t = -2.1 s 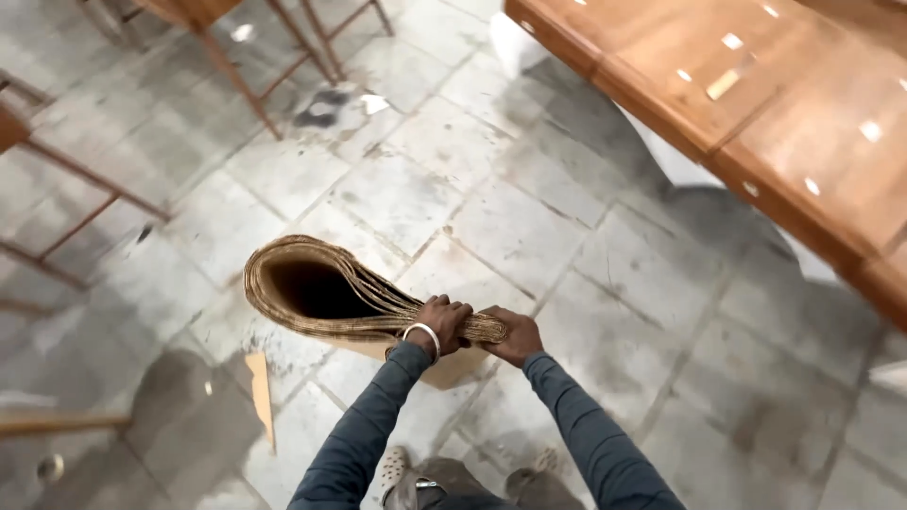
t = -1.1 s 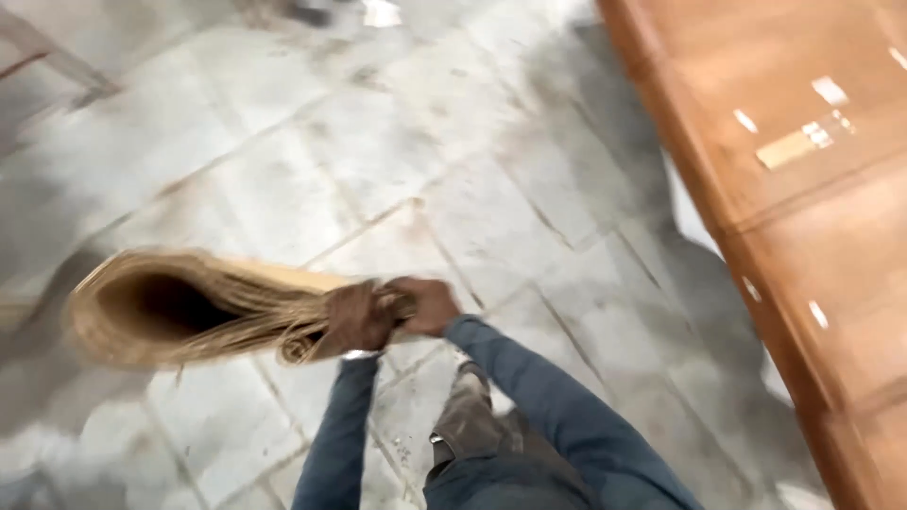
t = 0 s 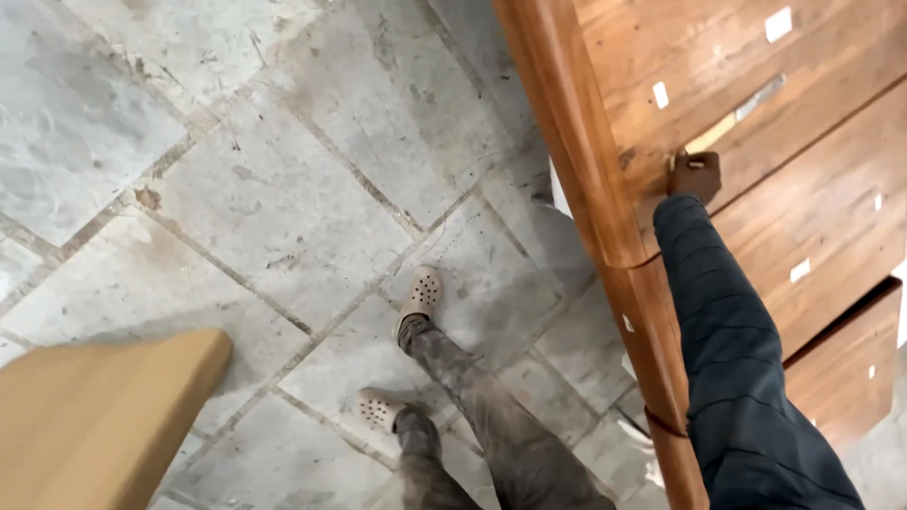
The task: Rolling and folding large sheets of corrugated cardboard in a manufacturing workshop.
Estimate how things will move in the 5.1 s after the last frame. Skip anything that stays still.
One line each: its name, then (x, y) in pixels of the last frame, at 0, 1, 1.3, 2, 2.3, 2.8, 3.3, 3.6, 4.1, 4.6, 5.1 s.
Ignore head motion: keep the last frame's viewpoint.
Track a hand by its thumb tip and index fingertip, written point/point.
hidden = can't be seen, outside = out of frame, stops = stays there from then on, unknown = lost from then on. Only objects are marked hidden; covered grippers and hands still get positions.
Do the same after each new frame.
folded roll of brown corrugated cardboard: (99, 418) outside outside outside outside outside outside outside outside outside outside
long knife with pale yellow handle: (730, 120) (390, 432) (309, 500) outside outside outside outside outside outside outside outside
left hand: (290, 338)/(282, 326) outside outside outside outside outside outside outside outside outside outside
right hand: (680, 147)/(688, 159) (408, 495)/(397, 472) outside outside outside outside outside outside outside outside outside

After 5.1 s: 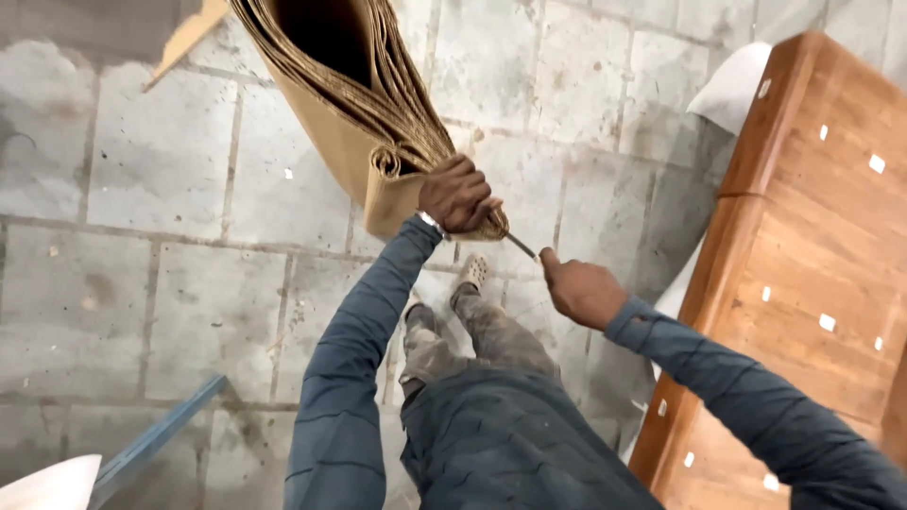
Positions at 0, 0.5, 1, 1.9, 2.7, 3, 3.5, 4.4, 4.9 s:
folded roll of brown corrugated cardboard: (366, 106) (351, 107) (352, 72) (366, 66) (368, 105) (349, 98) (331, 90) (322, 98) (304, 104)
long knife with pale yellow handle: (527, 251) (514, 255) (496, 245) (481, 226) (478, 220) (490, 231) (476, 222) (454, 224) (449, 224)
left hand: (499, 199)/(476, 201) (492, 197)/(472, 200) (478, 191)/(467, 189) (481, 177)/(468, 183) (480, 169)/(458, 175) (471, 166)/(452, 176) (458, 161)/(442, 168) (446, 160)/(426, 169) (431, 161)/(417, 167)
right hand: (551, 272)/(554, 262) (537, 279)/(538, 265) (511, 268)/(511, 249) (491, 247)/(489, 235) (489, 237)/(492, 231) (513, 254)/(509, 241) (501, 243)/(497, 227) (472, 242)/(469, 231) (462, 236)/(460, 227)

